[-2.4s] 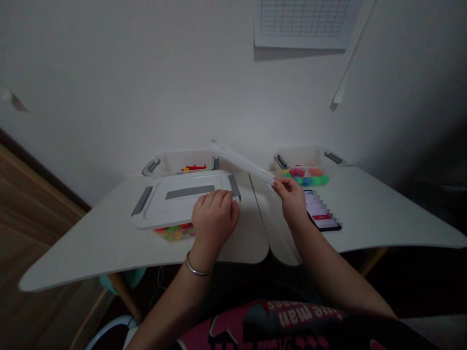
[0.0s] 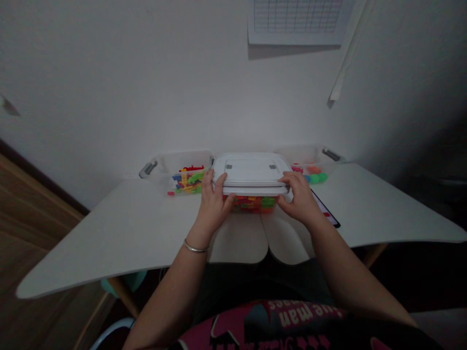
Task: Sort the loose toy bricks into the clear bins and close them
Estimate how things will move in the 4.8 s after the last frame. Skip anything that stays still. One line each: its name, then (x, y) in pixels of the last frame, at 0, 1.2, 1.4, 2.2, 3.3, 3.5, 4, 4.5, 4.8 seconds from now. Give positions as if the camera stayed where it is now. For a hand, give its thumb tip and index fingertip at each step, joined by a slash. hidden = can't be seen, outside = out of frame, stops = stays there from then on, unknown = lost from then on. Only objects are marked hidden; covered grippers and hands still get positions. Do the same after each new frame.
lidded clear bin of orange and green bricks: (252, 195) (253, 191) (253, 191) (256, 190) (247, 177) (248, 177) (244, 178) stops
white plastic lid with grey handle: (251, 167) (253, 164) (253, 163) (255, 167) (246, 155) (247, 154) (246, 155) stops
white plastic lid: (251, 174) (253, 171) (254, 170) (257, 173) (247, 161) (248, 160) (243, 163) stops
clear bin of red, blue and yellow toys: (181, 174) (181, 174) (181, 174) (186, 179) (185, 178) (184, 178) (184, 180) (178, 200) (181, 209)
left hand: (235, 195)/(227, 177) (236, 185)/(228, 176) (237, 187)/(227, 170) (225, 188)/(211, 168) (222, 180)/(213, 165) (221, 180)/(215, 165) (213, 179)/(209, 170) (210, 195)/(206, 196) (223, 209)/(220, 211)
right hand: (280, 197)/(278, 184) (276, 186)/(273, 179) (277, 185)/(274, 180) (272, 186)/(269, 181) (258, 171)/(256, 165) (260, 166)/(258, 167) (262, 165)/(259, 166) (261, 164)/(258, 167) (258, 163)/(257, 165)

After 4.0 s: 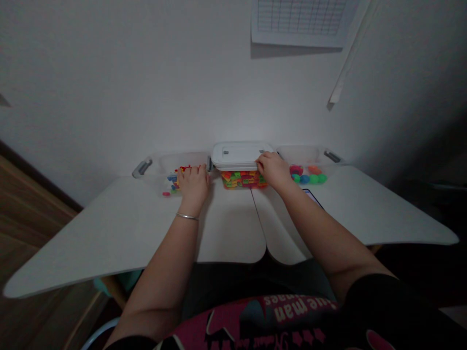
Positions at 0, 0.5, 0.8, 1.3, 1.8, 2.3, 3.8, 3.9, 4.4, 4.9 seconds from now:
white plastic lid with grey handle: (244, 152) (244, 152) (240, 152) (236, 150) (236, 149) (234, 149) (233, 156) (229, 160) (234, 180) (235, 184)
clear bin of red, blue and yellow toys: (177, 175) (169, 195) (170, 205) (206, 205) (219, 204) (231, 202) stops
left hand: (208, 176)/(204, 167) (204, 192)/(200, 193) (217, 206)/(214, 208) (253, 216)/(252, 210) (269, 224)/(275, 207) (207, 191)/(178, 163) (185, 186)/(152, 162) (188, 187)/(157, 160) (198, 189)/(186, 174) (198, 191)/(192, 184)
right hand: (258, 163)/(256, 164) (257, 162)/(254, 165) (254, 160)/(253, 163) (250, 155)/(250, 157) (254, 155)/(252, 154) (266, 168)/(260, 166) (291, 164)/(305, 150) (288, 162)/(297, 151) (277, 178)/(275, 171) (281, 180)/(276, 177)

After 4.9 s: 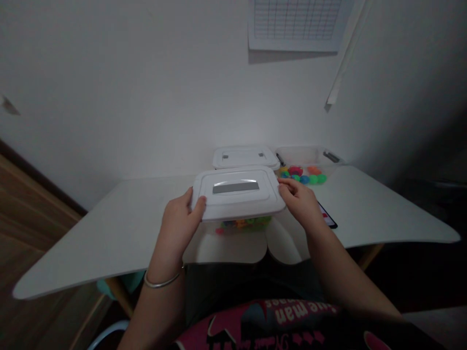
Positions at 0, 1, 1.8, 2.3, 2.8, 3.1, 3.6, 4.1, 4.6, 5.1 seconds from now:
white plastic lid with grey handle: (237, 190) (240, 196) (240, 195) (240, 196) (240, 197) (239, 197) (239, 195) (235, 192) (199, 195) (174, 188)
clear bin of red, blue and yellow toys: (239, 214) (241, 218) (241, 215) (241, 217) (240, 219) (240, 219) (240, 217) (236, 212) (200, 215) (176, 206)
right hand: (281, 185)/(275, 182) (278, 188)/(275, 186) (277, 188)/(269, 182) (277, 193)/(269, 174) (266, 194)/(261, 176) (263, 187)/(259, 173) (293, 165)/(268, 165) (301, 176)/(283, 166) (266, 189)/(253, 174) (253, 191)/(249, 180)

